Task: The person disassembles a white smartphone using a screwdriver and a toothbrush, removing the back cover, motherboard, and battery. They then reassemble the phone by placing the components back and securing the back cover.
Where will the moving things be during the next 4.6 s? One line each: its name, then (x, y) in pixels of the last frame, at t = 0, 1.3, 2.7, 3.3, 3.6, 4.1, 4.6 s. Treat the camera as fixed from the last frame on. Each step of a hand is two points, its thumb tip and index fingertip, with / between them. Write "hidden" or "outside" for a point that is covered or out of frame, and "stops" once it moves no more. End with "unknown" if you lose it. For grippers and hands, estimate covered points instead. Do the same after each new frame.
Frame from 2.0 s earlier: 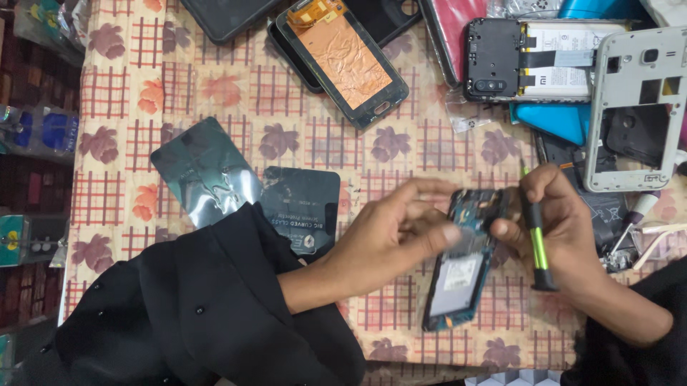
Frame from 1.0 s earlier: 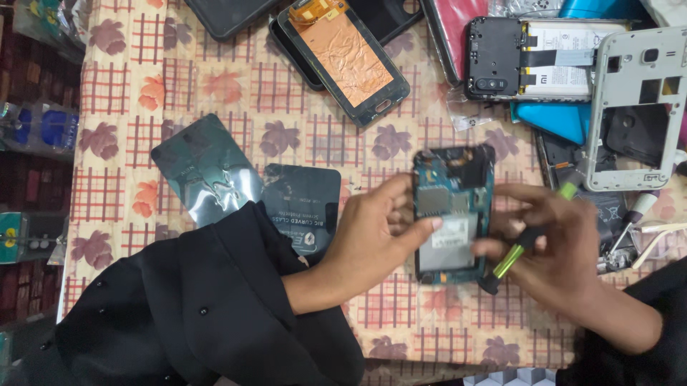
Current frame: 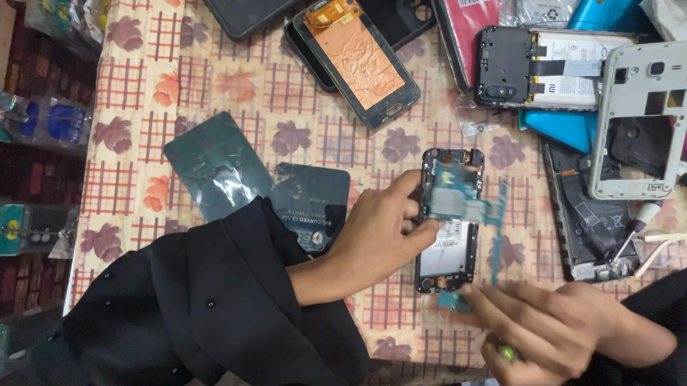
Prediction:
black phone chassis with white label: (449, 221) (436, 257) (436, 234) stops
blue phone motherboard: (468, 202) (546, 180) (533, 180) stops
black and green screwdriver: (507, 353) (551, 279) (508, 211) stops
yellow and pink toothbrush: hidden outside outside (511, 210) (504, 212) (501, 230) (534, 206)
left hand: (436, 224)/(433, 185) (414, 268)/(440, 206) (450, 316)/(445, 259) (425, 311)/(428, 276) (423, 321)/(427, 282) stops
right hand: (486, 320)/(500, 329) (517, 256)/(507, 226) (664, 222)/outside (547, 233)/(533, 207) (557, 226)/(527, 206) (567, 231)/(526, 219) (586, 218)/(553, 214)

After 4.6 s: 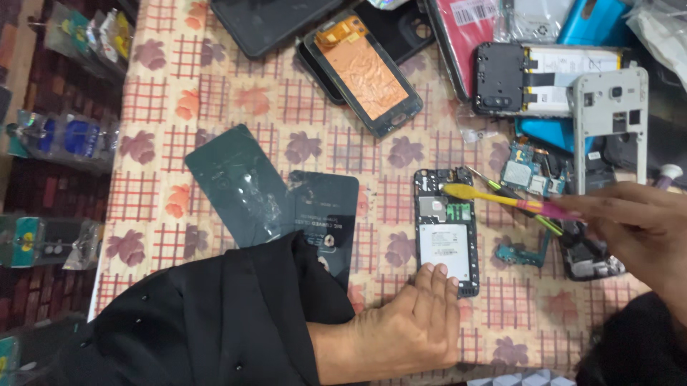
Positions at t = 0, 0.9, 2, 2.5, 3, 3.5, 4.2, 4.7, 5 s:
yellow and pink toothbrush: (534, 206) (547, 202) (542, 288) (520, 269) (502, 266) (529, 289) (553, 268) (548, 228) (545, 203)
left hand: (438, 314)/(441, 276) (433, 307)/(437, 271) (405, 297)/(439, 208) (406, 300)/(435, 213) (403, 284)/(440, 212) (401, 282)/(440, 212) (413, 295)/(439, 213) (414, 294)/(435, 208) (411, 293)/(431, 181)
right hand: (580, 218)/(550, 216) (579, 237)/(560, 224) (573, 282)/(573, 284) (554, 281)/(551, 286) (540, 285)/(548, 290) (563, 292)/(561, 292) (585, 270)/(572, 270) (563, 236)/(560, 233) (574, 227)/(564, 230)

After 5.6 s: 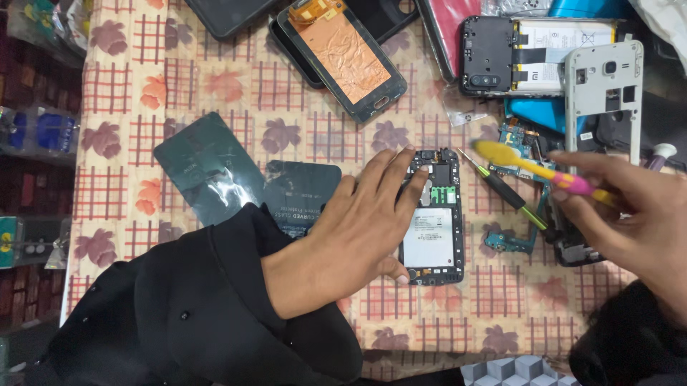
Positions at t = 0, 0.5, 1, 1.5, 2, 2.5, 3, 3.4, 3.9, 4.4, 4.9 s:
blue phone motherboard: (523, 160) (523, 160) (523, 160) (523, 160) (523, 160) (523, 160) (523, 160) (515, 162) (440, 190) (436, 193) (428, 196)
black and green screwdriver: (505, 191) (505, 191) (505, 191) (505, 191) (505, 191) (505, 191) (531, 213) (515, 260) (492, 296) (497, 280) (531, 236)
yellow and pink toothbrush: (565, 180) (585, 164) (570, 165) (585, 130) outside (657, 107) stops
left hand: (395, 280)/(417, 168) (383, 283)/(432, 178) (384, 285)/(433, 169) (401, 288)/(432, 210) (442, 297)/(430, 261) (429, 287)/(429, 264) (428, 289)/(426, 265) (430, 298)/(412, 272) (427, 315)/(415, 271) (425, 307)/(414, 271) (426, 302)/(416, 268)
right hand: (564, 198)/(561, 164) (580, 178)/(582, 158) (578, 183)/(603, 136) (599, 151)/(623, 120) (651, 138)/(668, 129) (517, 237)/(532, 189) (533, 234)/(532, 210) (525, 269)/(510, 232) (518, 293)/(481, 261) (487, 262)/(481, 251) (507, 243)/(486, 221)

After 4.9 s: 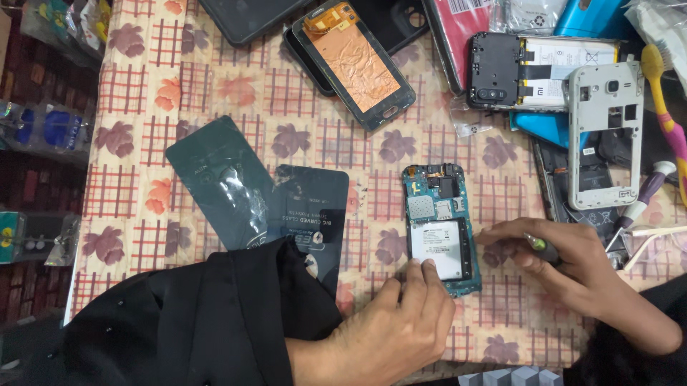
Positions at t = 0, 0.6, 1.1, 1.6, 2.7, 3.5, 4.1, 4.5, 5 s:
blue phone motherboard: (437, 203) (437, 203) (442, 207) (442, 206) (447, 207) (434, 219) stops
black and green screwdriver: (542, 249) (529, 258) (478, 315) (470, 312) (469, 315) (471, 328) (488, 318) (494, 311) (573, 198)
phone display with copper backing: (353, 64) (353, 64) (353, 64) (353, 64) (353, 64) (353, 64) (353, 64) (346, 60) (487, 269)
left hand: (433, 312)/(423, 277) (413, 274)/(423, 242) (405, 233)/(419, 214) (434, 289)/(417, 221) (431, 292)/(425, 203) (441, 258)/(443, 198) (346, 140)/(361, 118) (362, 114)/(374, 78) (459, 347)/(484, 312)
right hand: (514, 254)/(493, 231) (511, 262)/(490, 243) (497, 307)/(473, 287) (488, 303)/(460, 284) (487, 311)/(461, 287) (479, 316)/(461, 297) (489, 320)/(469, 324) (492, 314)/(477, 313) (566, 211)/(562, 185)

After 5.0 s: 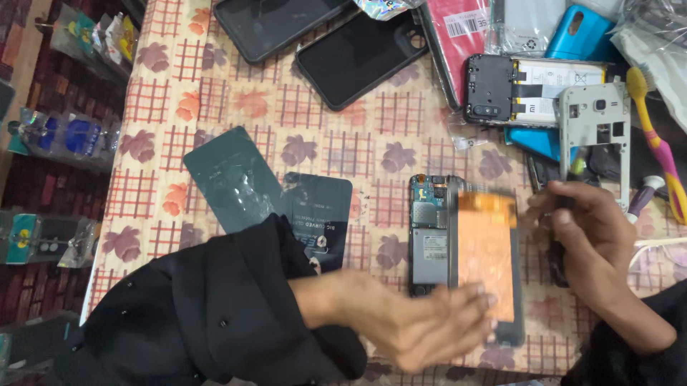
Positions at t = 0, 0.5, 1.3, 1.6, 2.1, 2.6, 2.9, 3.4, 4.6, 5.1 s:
black phone chassis with white label: (435, 238) (435, 238) (435, 238) (452, 247) (455, 253) (459, 259) (479, 244) (503, 257) (480, 279) (498, 264)
blue phone motherboard: (433, 210) (433, 210) (433, 210) (451, 221) (463, 226) (467, 230) (490, 219) (508, 229) (483, 248) (496, 235)
black and green screwdriver: (566, 204) (540, 205) (512, 158) (492, 170) (508, 177) (512, 182) (565, 179) (592, 188) (548, 205) (540, 199)
phone display with copper backing: (486, 263) (469, 248) (416, 89) (416, 86) (417, 97) (427, 123) (428, 128) (451, 217) (451, 207) (451, 207)
left hand: (460, 339)/(483, 305) (457, 317)/(484, 291) (387, 149)/(414, 120) (390, 143)/(405, 110) (394, 154)/(409, 121) (414, 188)/(431, 157) (414, 196)/(427, 168) (464, 296)/(441, 267) (469, 277)/(461, 270) (461, 229)/(463, 209)
right hand: (560, 218)/(557, 193) (513, 261)/(526, 204) (514, 192)/(488, 163) (465, 232)/(476, 187) (474, 230)/(495, 192) (494, 219)/(497, 195) (534, 207)/(554, 179) (550, 227)/(588, 216) (519, 229)/(531, 226) (527, 239)/(537, 219)

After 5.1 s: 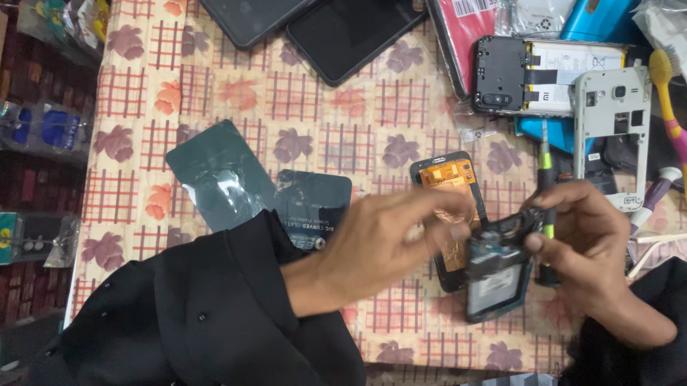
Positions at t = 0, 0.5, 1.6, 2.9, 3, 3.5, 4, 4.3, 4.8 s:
black phone chassis with white label: (502, 266) (485, 220) (471, 237) (481, 236) (482, 236) (476, 243) (478, 243) (475, 241) (468, 241)
blue phone motherboard: (505, 242) (481, 192) (465, 212) (470, 213) (471, 213) (470, 221) (465, 218) (458, 215) (454, 216)
black and green screwdriver: (546, 193) (539, 165) (515, 172) (499, 172) (499, 170) (479, 185) (470, 188) (469, 181) (471, 193)
phone display with copper backing: (453, 214) (443, 226) (438, 246) (456, 253) (456, 253) (457, 263) (450, 257) (447, 252) (443, 253)
left hand: (464, 232)/(465, 208) (422, 200)/(435, 174) (427, 212)/(422, 198) (441, 207)/(434, 203) (439, 205)/(437, 197) (433, 213)/(420, 204) (424, 206)/(431, 201) (414, 208)/(424, 201) (410, 207)/(423, 203)
right hand: (532, 236)/(542, 215) (518, 187)/(526, 155) (498, 203)/(503, 166) (492, 203)/(486, 170) (495, 204)/(490, 172) (502, 211)/(485, 183) (492, 210)/(476, 181) (490, 200)/(491, 170) (481, 225)/(489, 179)

